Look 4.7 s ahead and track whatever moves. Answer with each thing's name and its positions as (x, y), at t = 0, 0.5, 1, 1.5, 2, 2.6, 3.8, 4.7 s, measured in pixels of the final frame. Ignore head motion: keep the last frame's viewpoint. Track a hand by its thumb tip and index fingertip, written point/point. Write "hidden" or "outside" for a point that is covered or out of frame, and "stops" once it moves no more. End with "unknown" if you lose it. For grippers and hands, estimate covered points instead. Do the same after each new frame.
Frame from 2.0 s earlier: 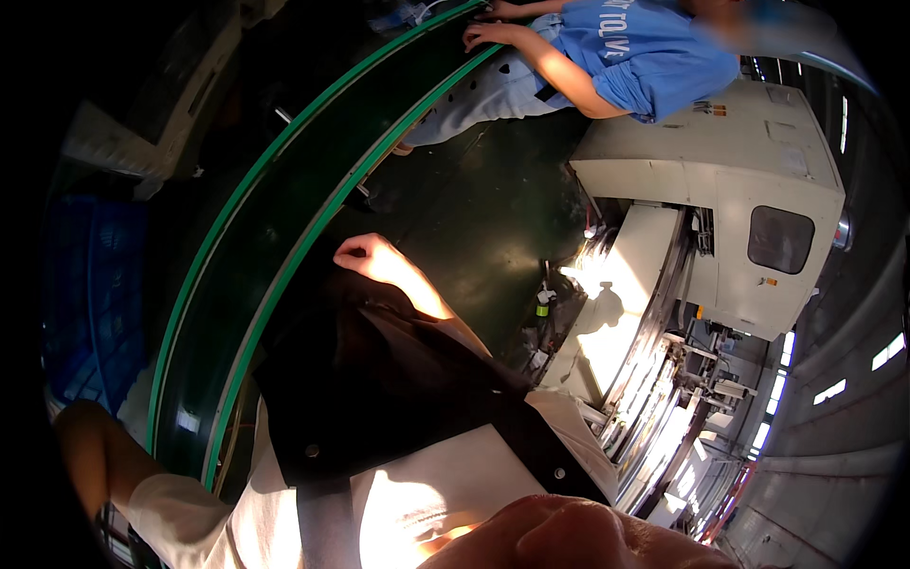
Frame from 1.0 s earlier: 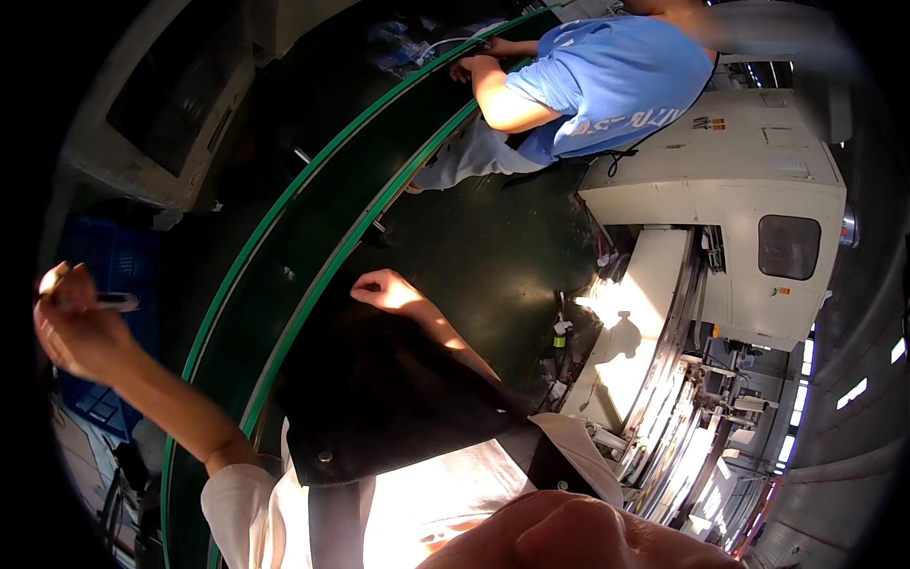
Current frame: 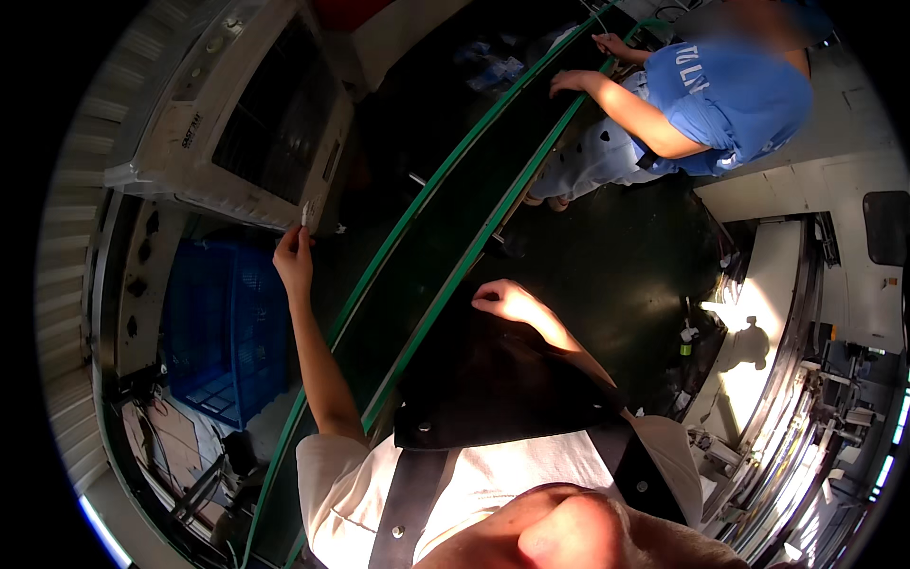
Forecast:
lavender utility knife: (303, 228) (315, 284) (315, 284) (316, 284) (316, 283) (313, 280) (418, 420) (431, 485)
pink utility knife: hidden hidden hidden (558, 83) (558, 83) (484, 148) (485, 380) (473, 476)
left hand: (301, 231)/(301, 225) (346, 269)/(343, 275) (346, 265)/(340, 273) (347, 266)/(341, 272) (348, 265)/(342, 271) (343, 261)/(338, 269) (420, 411)/(421, 403) (429, 489)/(437, 478)
right hand: (473, 304)/(473, 300) (447, 334)/(446, 324) (432, 321)/(428, 312) (436, 297)/(427, 301) (437, 297)/(429, 299) (489, 166)/(497, 143) (476, 401)/(476, 387) (463, 487)/(468, 480)

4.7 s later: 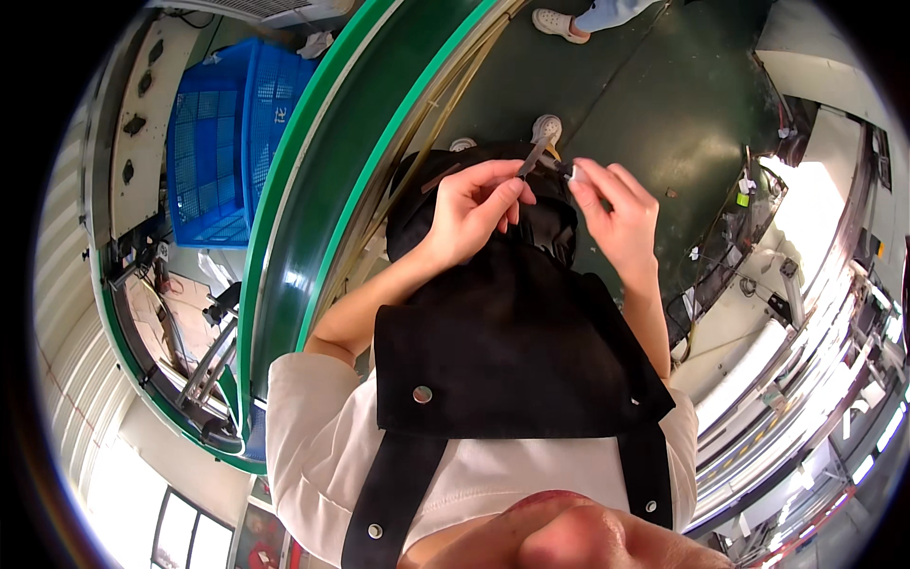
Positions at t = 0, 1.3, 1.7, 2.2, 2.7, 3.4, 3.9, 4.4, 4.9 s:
lavender utility knife: (520, 175) (533, 171) (501, 176) (481, 185) (476, 196) (486, 185) (487, 171) (509, 176) (513, 227)
pink utility knife: (579, 176) (599, 191) (562, 191) (563, 194) (573, 195) (573, 174) (566, 170) (565, 194) (566, 254)
left hand: (517, 182)/(529, 165) (541, 169)/(548, 170) (509, 168)/(521, 168) (492, 176)/(514, 167) (494, 178)/(518, 161) (507, 160)/(528, 146) (507, 154)/(527, 132) (508, 183)/(535, 156) (505, 233)/(538, 216)
right hand: (571, 178)/(579, 166) (589, 196)/(597, 185) (562, 187)/(572, 181) (557, 190)/(570, 183) (566, 191)/(573, 180) (572, 172)/(581, 164) (559, 174)/(574, 157) (548, 193)/(571, 183) (549, 253)/(571, 243)

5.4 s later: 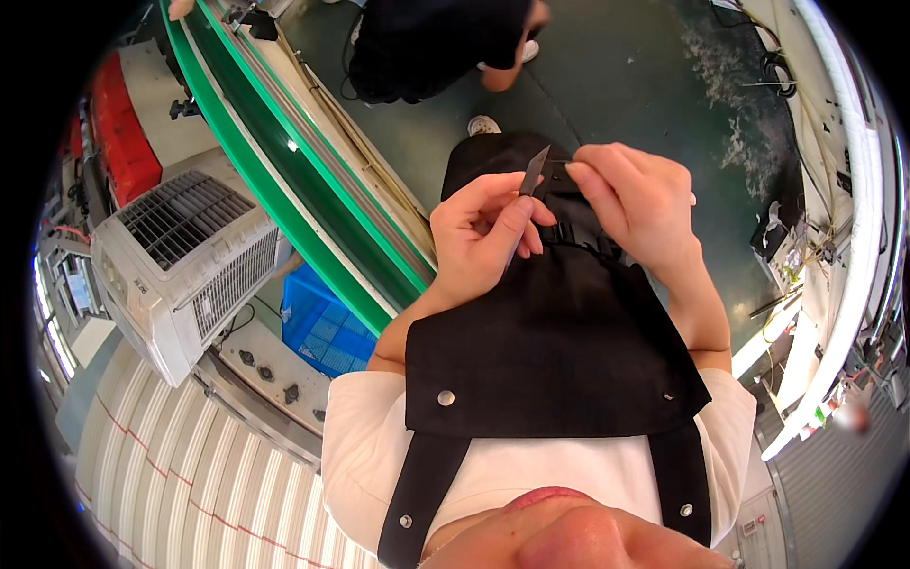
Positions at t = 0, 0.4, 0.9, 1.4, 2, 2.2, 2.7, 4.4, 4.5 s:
lavender utility knife: (522, 199) (523, 206) (505, 202) (486, 198) (481, 200) (483, 201) (484, 201) stops
pink utility knife: (604, 174) (607, 178) (586, 172) (572, 156) (572, 153) (573, 153) (573, 157) (581, 152) (582, 157)
right hand: (569, 168)/(593, 172) (569, 175)/(604, 186) (545, 166)/(581, 172) (528, 158)/(565, 161) (519, 145)/(555, 157) (521, 147)/(557, 156) (515, 151)/(556, 162) (535, 147)/(556, 149) (530, 150)/(563, 157)

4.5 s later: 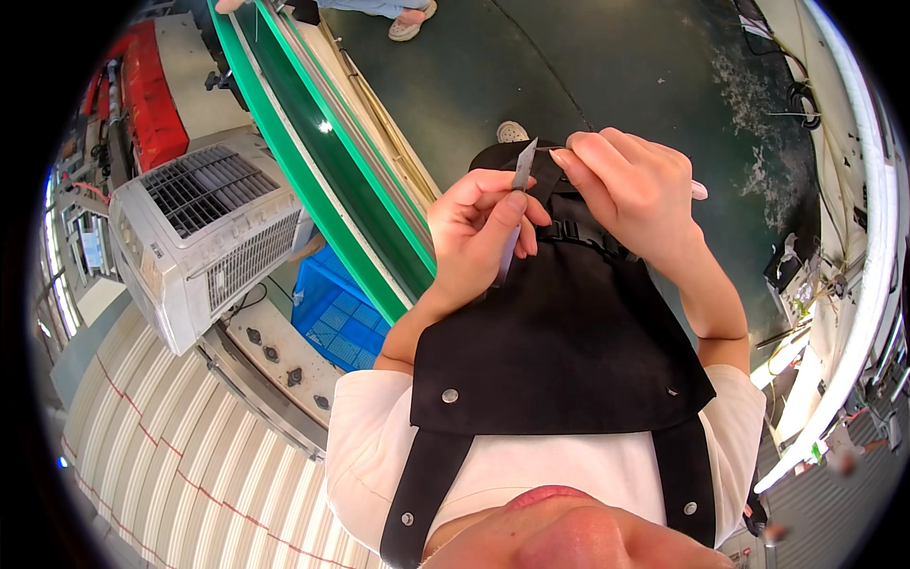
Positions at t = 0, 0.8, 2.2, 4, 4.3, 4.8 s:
pink utility knife: (611, 165) (610, 163) (604, 172) (610, 162) (609, 160) (627, 150)
right hand: (562, 153)/(594, 164) (560, 156)/(593, 168) (550, 165)/(584, 176) (557, 148)/(590, 162) (557, 146)/(585, 159) (571, 135)/(600, 150)

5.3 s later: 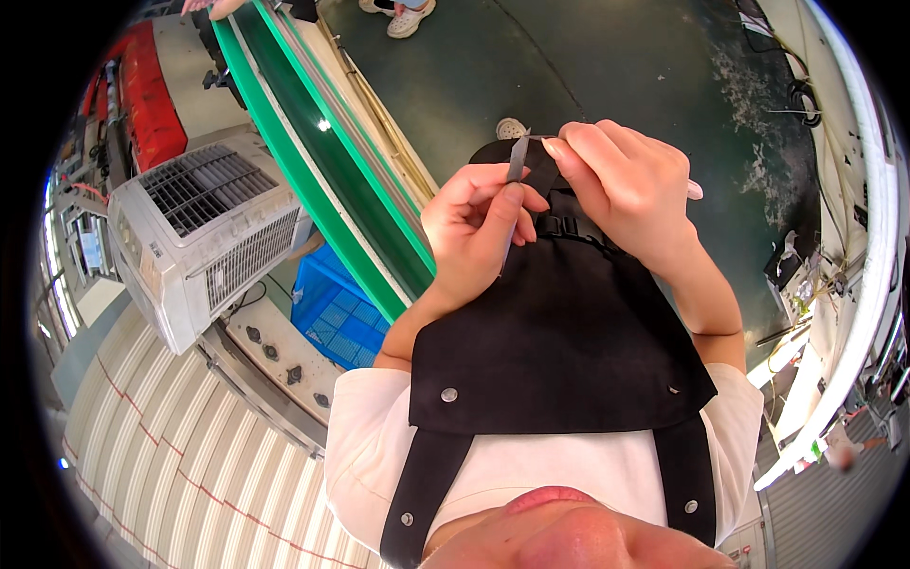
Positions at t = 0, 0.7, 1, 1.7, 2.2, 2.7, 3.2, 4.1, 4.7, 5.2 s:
lavender utility knife: (510, 195) (514, 192) (513, 187) (507, 185) (509, 181) (505, 181) (503, 184) (450, 216) (496, 148) hidden
pink utility knife: (604, 159) (605, 159) (599, 165) (597, 162) (601, 158) (601, 153) (605, 151) (646, 218) (659, 186) (621, 166)
left hand: (513, 189)/(520, 173) (518, 187)/(522, 172) (516, 183)/(523, 168) (511, 179)/(518, 163) (514, 175)/(521, 159) (509, 175)/(516, 157) (507, 180)/(515, 162) (464, 223)/(489, 200) (498, 136)/(521, 118) (501, 144)/(494, 142)
right hand: (556, 147)/(580, 155) (553, 154)/(582, 164) (551, 151)/(580, 160) (551, 147)/(576, 154) (553, 146)/(573, 150) (546, 141)/(584, 156) (572, 134)/(584, 134) (621, 234)/(601, 222) (620, 184)/(620, 184) (579, 154)/(579, 154)

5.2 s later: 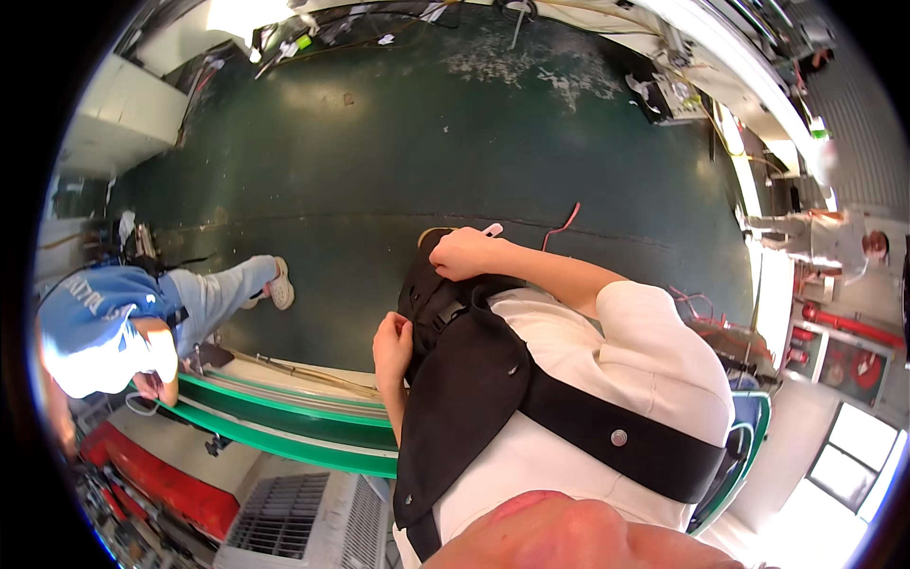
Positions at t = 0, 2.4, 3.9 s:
pink utility knife: (475, 240) (303, 299) (298, 320)
left hand: (405, 321)/(401, 323) (320, 357)/(295, 334) (312, 368)/(293, 346)
right hand: (446, 270)/(448, 268) (311, 313)/(298, 296) (302, 328)/(286, 315)

